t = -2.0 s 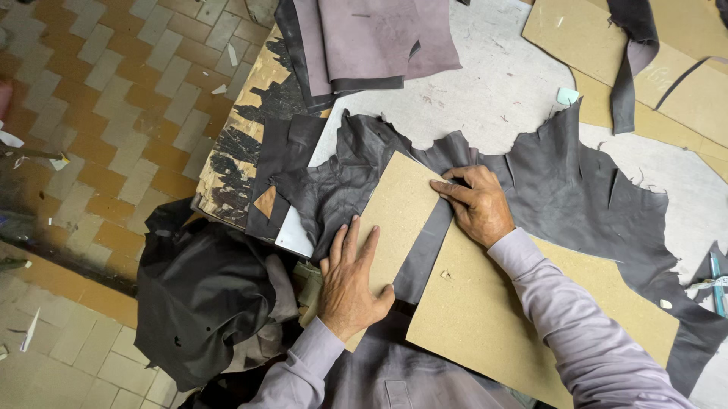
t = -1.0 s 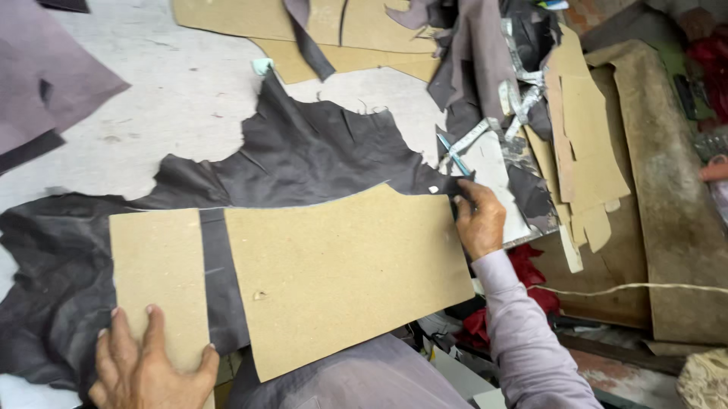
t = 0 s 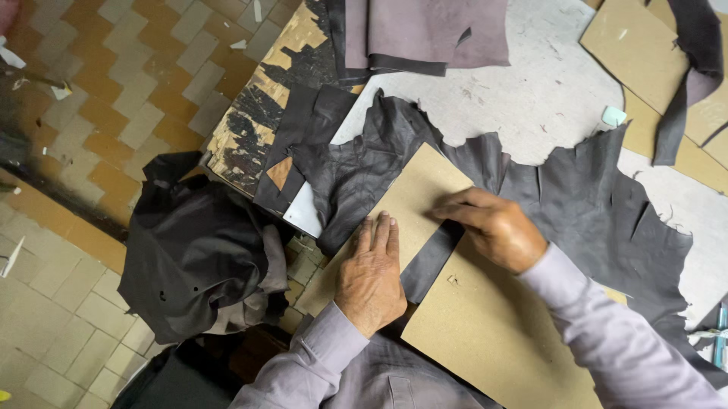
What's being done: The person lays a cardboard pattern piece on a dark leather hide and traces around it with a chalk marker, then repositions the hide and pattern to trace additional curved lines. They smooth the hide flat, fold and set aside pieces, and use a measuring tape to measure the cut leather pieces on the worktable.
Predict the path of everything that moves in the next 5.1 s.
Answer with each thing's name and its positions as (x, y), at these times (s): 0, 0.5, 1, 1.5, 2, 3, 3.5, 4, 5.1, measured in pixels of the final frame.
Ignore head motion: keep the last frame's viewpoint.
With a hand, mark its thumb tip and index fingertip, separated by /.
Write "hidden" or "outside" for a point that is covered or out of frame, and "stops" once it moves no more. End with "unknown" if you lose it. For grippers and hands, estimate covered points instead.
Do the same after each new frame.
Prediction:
narrow cardboard pattern strip: (384, 233) (383, 241) (383, 242) (384, 243) (394, 241) (387, 235) (390, 237) (380, 230) (392, 273)
large curved cardboard pattern: (506, 341) (506, 341) (506, 341) (506, 341) (506, 341) (506, 341) (506, 341) (506, 341) (497, 304)
left hand: (393, 278)/(387, 220) (400, 288)/(394, 228) (398, 287)/(393, 230) (399, 285)/(392, 229) (398, 292)/(391, 233) (397, 285)/(390, 224) (398, 286)/(390, 223) (387, 275)/(354, 203) (404, 296)/(391, 274)
right hand: (466, 227)/(443, 213) (401, 208)/(384, 202) (404, 201)/(382, 195) (390, 221)/(378, 216) (428, 171)/(417, 165) (445, 164)/(443, 156) (444, 123)/(443, 117) (607, 306)/(586, 301) outside

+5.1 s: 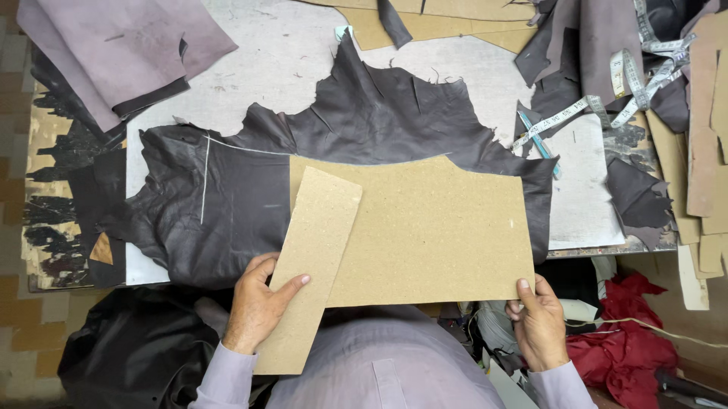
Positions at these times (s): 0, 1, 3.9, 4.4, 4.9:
narrow cardboard pattern strip: (307, 267) (242, 362) (170, 49) stops
large curved cardboard pattern: (415, 233) (399, 369) (259, 37) stops
large dark leather hide: (347, 136) (347, 136) (372, 186) (364, 186) (367, 194)
left hand: (306, 278)/(293, 268) (284, 360)/(294, 338) (175, 221)/(130, 203) (159, 207)/(130, 193) (154, 205)/(139, 193)
right hand: (523, 280)/(516, 276) (509, 358)/(518, 359) unknown

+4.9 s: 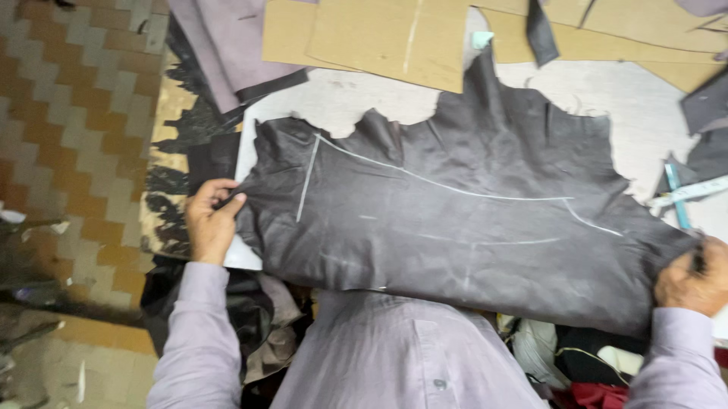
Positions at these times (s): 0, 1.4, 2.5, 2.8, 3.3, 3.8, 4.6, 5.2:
large dark leather hide: (455, 210) (441, 209) (448, 215) (458, 218) (459, 216) (479, 211) (464, 221) (454, 188)
teal utility knife: (677, 197) (652, 156) (469, 185) (352, 166) (337, 156) (394, 176) (385, 177) (425, 192)
left hand: (251, 186)/(241, 173) (298, 137)/(283, 111) (321, 140)/(304, 124) (326, 147)/(313, 137) (323, 143)/(313, 137) (349, 159)/(338, 144) (345, 155)/(337, 152) (395, 167)/(365, 134)
right hand: (691, 248)/(700, 220) (608, 154)/(632, 128) (465, 181)/(458, 171) (362, 182)/(352, 162) (358, 173)/(338, 152) (400, 183)/(395, 171) (394, 195)/(384, 174) (441, 210)/(429, 190)

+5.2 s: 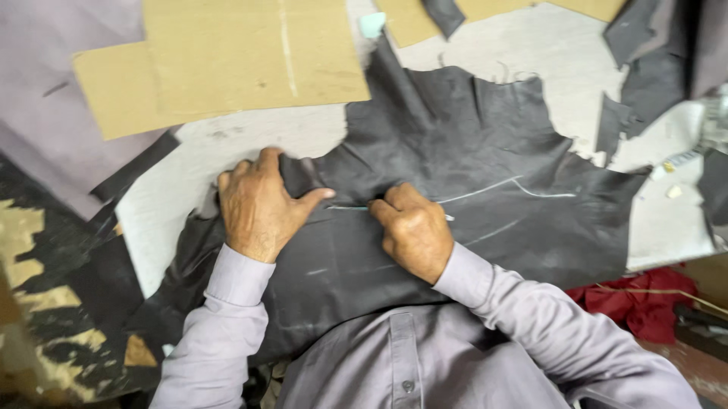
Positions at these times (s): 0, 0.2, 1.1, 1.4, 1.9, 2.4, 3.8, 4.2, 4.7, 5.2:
large dark leather hide: (398, 182) (379, 223) (392, 221) (389, 221) (391, 224) (386, 224) (418, 216) stops
teal utility knife: (370, 208) (377, 209) (439, 207) (461, 202) (479, 194) (500, 187) (539, 203) (534, 180) (720, 205) (507, 191)
left hand: (328, 190)/(282, 163) (321, 176)/(296, 175) (307, 178)/(287, 181) (303, 178)/(283, 181) (295, 179)/(275, 183) (291, 181)/(271, 186) (468, 221)/(470, 149) (475, 201)/(493, 133) (467, 200)/(487, 132) (476, 197)/(488, 134)
right hand: (392, 220)/(373, 205) (399, 224)/(379, 206) (465, 218)/(443, 200) (485, 214)/(466, 199) (509, 204)/(487, 190) (530, 196)/(507, 182) (535, 202)/(537, 185) (538, 185)/(543, 174) outside (512, 194)/(514, 186)

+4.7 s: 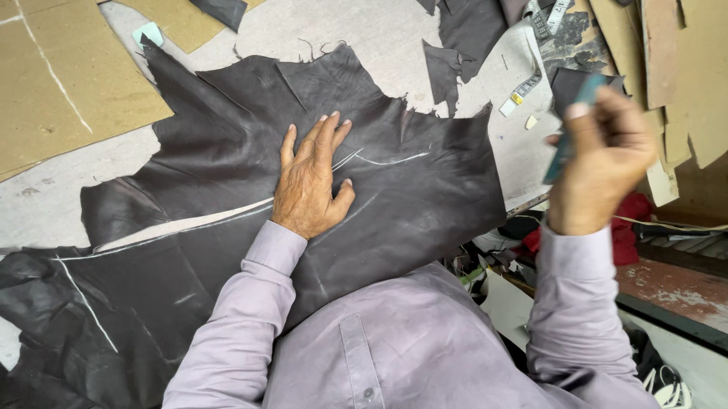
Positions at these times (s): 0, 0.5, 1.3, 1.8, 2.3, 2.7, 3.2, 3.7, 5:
large dark leather hide: (256, 222) (256, 222) (256, 222) (256, 222) (256, 222) (256, 222) (256, 222) (256, 222) (238, 243)
teal utility knife: (573, 127) (376, 166) (374, 162) (373, 163) (378, 167) (398, 171) (421, 164) (433, 156) (225, 317)
left hand: (346, 184)/(332, 112) (354, 178)/(333, 114) (356, 167)/(341, 119) (356, 167)/(341, 119) (360, 168)/(363, 129) (355, 170)/(372, 143) (354, 172)/(371, 143) (354, 170)/(369, 139) (163, 339)/(122, 309)
right hand: (578, 103)/(593, 89) (383, 167)/(380, 159) (381, 166)/(380, 163) (378, 164)/(380, 165) (397, 174)/(385, 166) (419, 174)/(406, 171) (445, 169)/(426, 162) (458, 161)/(437, 151) (253, 315)/(212, 312)

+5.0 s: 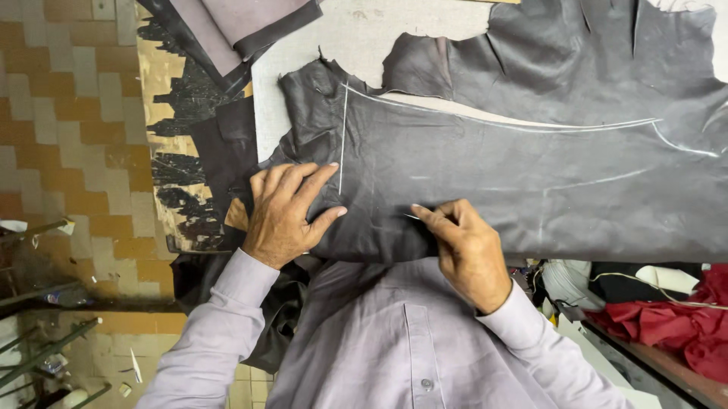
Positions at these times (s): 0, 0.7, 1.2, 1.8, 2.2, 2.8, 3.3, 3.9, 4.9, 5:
large dark leather hide: (523, 148) (522, 145) (522, 145) (522, 145) (522, 145) (526, 147) (524, 148) (518, 151) (509, 147) (511, 146)
teal utility knife: (417, 218) (359, 195) (360, 196) (361, 197) (394, 197) (382, 190) (362, 119) (352, 210) (436, 262) (446, 285)
left hand: (345, 212)/(333, 167) (345, 215)/(345, 174) (346, 217)/(347, 176) (348, 219)/(342, 168) (335, 186)/(312, 133) (333, 95)/(313, 89) (345, 93)/(324, 95) (347, 93)/(326, 92) (323, 251)/(339, 218) (308, 270)/(335, 238)
right hand: (439, 229)/(415, 207) (376, 203)/(359, 187) (378, 205)/(363, 192) (378, 207)/(362, 193) (395, 208)/(397, 193) (375, 202)/(384, 174) (356, 125)/(363, 99) (348, 225)/(354, 205) (431, 281)/(446, 244) (440, 277)/(449, 246)

